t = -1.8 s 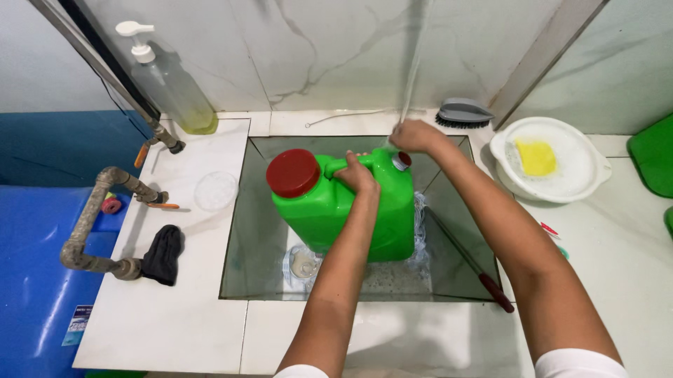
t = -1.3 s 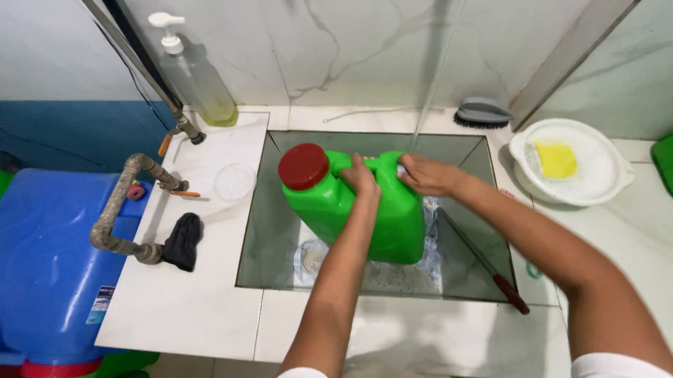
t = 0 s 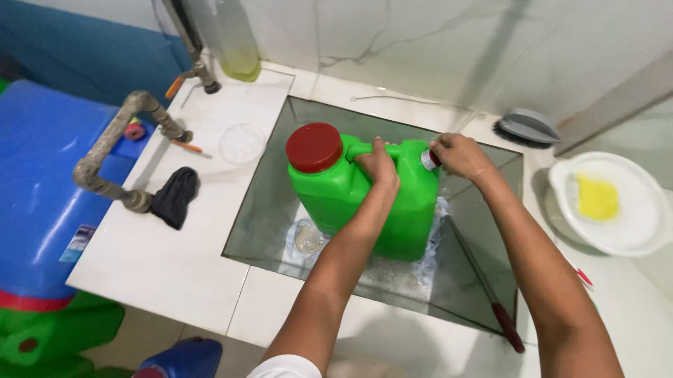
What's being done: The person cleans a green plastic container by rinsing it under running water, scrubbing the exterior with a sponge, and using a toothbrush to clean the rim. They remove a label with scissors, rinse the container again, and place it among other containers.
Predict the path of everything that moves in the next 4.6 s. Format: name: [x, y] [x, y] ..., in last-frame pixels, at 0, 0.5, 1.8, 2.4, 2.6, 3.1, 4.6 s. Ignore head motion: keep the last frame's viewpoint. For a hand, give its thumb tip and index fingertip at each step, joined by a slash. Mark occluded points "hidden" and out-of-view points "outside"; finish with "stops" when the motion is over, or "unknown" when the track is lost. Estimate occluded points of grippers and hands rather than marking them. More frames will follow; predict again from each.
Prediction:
green plastic jerrycan: [364, 200] [368, 192] [372, 190] [358, 189] [352, 188] [359, 191] [373, 189]
small red screw cap: [433, 159] hidden hidden hidden [430, 188] stops
white plastic cap seal: [427, 161] hidden hidden hidden [419, 188] [419, 188] [467, 186]
left hand: [376, 132]/[372, 138] [392, 134]/[383, 133] [403, 134]/[387, 146] [366, 127]/[361, 135] [346, 140]/[352, 144] [363, 154]/[360, 152] [375, 145]/[379, 149]
right hand: [426, 137]/[435, 154] [433, 197]/[430, 181] [447, 152]/[448, 160] [403, 145]/[410, 150] [389, 183]/[395, 182] [414, 208]/[408, 205] [424, 184]/[425, 185]

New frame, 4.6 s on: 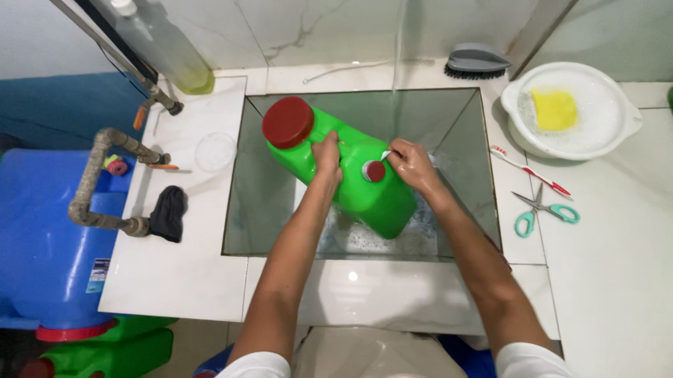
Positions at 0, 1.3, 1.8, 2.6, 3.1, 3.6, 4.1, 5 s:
small red screw cap: [375, 171] hidden [387, 124] [377, 123] [382, 103] [348, 92] [357, 104] [347, 112]
left hand: [335, 129]/[341, 132] [346, 112]/[339, 114] [340, 109]/[330, 123] [335, 105]/[325, 119] [326, 102]/[322, 113] [365, 106]/[353, 106] [383, 100]/[375, 99] [341, 100]/[340, 104]
right hand: [389, 155]/[391, 156] [383, 130]/[392, 135] [387, 120]/[407, 129] [374, 120]/[391, 111] [395, 118]/[388, 105] [369, 87]/[365, 93] [377, 105]/[375, 103] [395, 130]/[393, 114]

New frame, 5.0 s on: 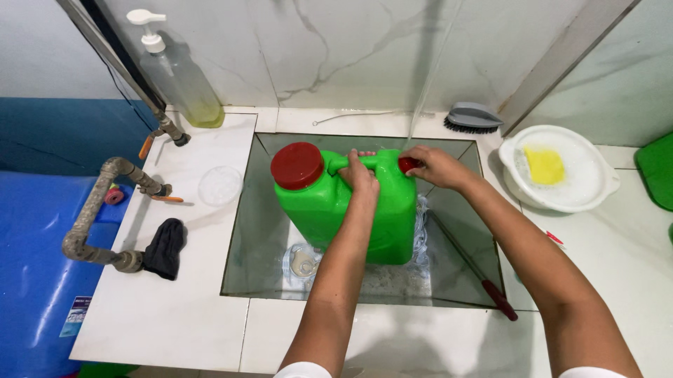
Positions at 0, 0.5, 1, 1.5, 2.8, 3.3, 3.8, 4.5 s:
green plastic jerrycan: [349, 209] [348, 211] [357, 213] [381, 216] [384, 225] [397, 228] [387, 213] [380, 206]
large red screw lid: [297, 165] [297, 165] [297, 165] [422, 188] [460, 163] [403, 150] [391, 144] [574, 288]
small red screw cap: [408, 164] [328, 228] stops
left hand: [352, 143]/[350, 147] [352, 146]/[353, 150] [372, 162]/[372, 164] [382, 191]/[374, 179] [379, 204]/[382, 197] [406, 229]/[395, 205] [400, 185]/[390, 165] [387, 177]/[371, 166]
right hand: [403, 174]/[400, 159] [408, 160]/[422, 186] [405, 138]/[404, 143] [385, 146]/[409, 122] [478, 114]/[445, 104] [427, 109]/[409, 115] [378, 114]/[381, 90] [521, 212]/[518, 207]

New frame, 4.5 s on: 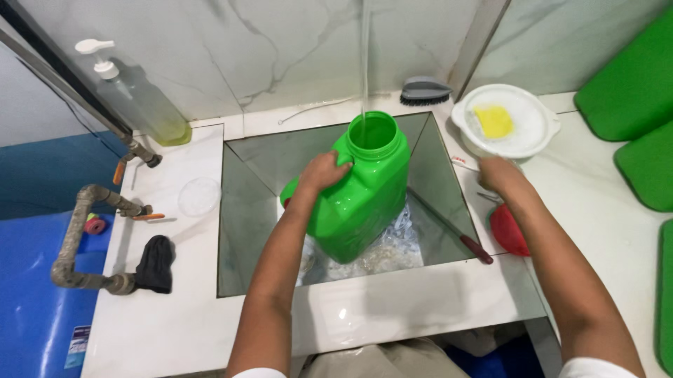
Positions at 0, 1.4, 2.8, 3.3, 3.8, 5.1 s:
green plastic jerrycan: [352, 191] [340, 204] [299, 181] [350, 195] [360, 198] [336, 129]
left hand: [353, 163]/[337, 156] [317, 199]/[309, 189] [260, 189]/[245, 172] [351, 171]/[329, 167] [240, 197]/[246, 195] [105, 192]/[104, 186]
right hand: [481, 173]/[478, 169] [354, 105]/[351, 116] [344, 109]/[340, 116] [351, 112]/[345, 106] [354, 168]/[359, 136] [360, 157]/[352, 164]

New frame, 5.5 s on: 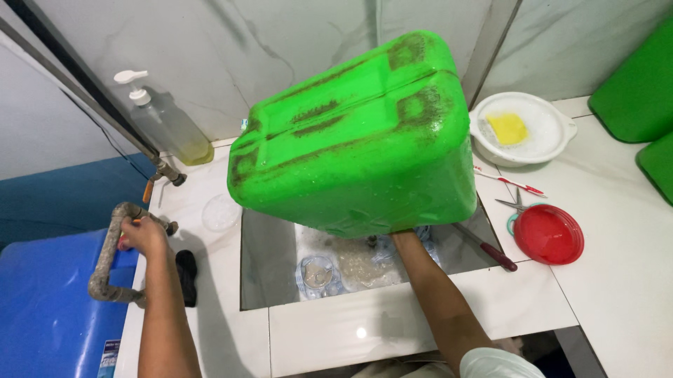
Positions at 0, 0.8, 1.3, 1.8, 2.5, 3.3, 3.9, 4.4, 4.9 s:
green plastic jerrycan: [354, 142] [345, 131] [328, 127] [358, 216] [297, 227] [284, 208] [286, 187] [289, 184] [277, 196]
grey scrub brush: [439, 105] [439, 105] [439, 105] [439, 105] [424, 112] [382, 116] [373, 206] [381, 158] [389, 108]
orange valve lever: [147, 228] [173, 234] stops
left hand: [142, 211]/[125, 206] [168, 195]/[160, 194] [226, 188]/[247, 171] [380, 194]/[381, 176] [216, 266]/[205, 234] [204, 247]/[193, 227] [211, 234]/[194, 208] [201, 237]/[194, 213] [197, 241]/[187, 214]
right hand: [377, 173]/[369, 177] [359, 176]/[353, 177] [374, 164]/[367, 161] [384, 193]/[377, 171] [409, 121]/[414, 106] [375, 140]/[365, 142] [369, 170]/[362, 174] [376, 134]/[366, 134] [391, 96]/[384, 96]

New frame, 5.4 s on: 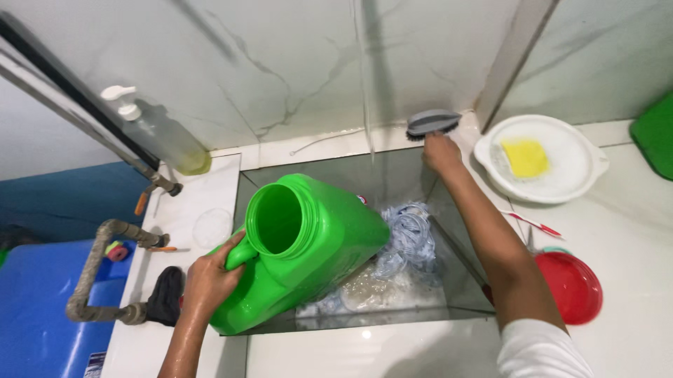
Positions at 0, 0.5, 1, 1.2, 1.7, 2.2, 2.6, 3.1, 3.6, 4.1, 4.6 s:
green plastic jerrycan: [300, 250] [337, 248] [337, 249] [341, 250] [367, 241] [368, 237] [288, 236] outside outside outside outside
large red screw lid: [571, 287] [574, 273] [376, 166] [395, 187] [406, 216] outside stops
left hand: [243, 264]/[243, 227] [313, 241]/[318, 225] [320, 253]/[320, 240] [330, 253]/[326, 237] [368, 235]/[364, 228] [359, 228]/[360, 224] [251, 245]/[235, 234] outside outside outside outside
right hand: [422, 149]/[430, 131] [530, 264]/[540, 244] [391, 181]/[374, 162] [401, 171]/[406, 150] [432, 181]/[435, 171] [424, 209]/[447, 232] [381, 255]/[386, 259] [194, 334]/[204, 334] outside outside outside

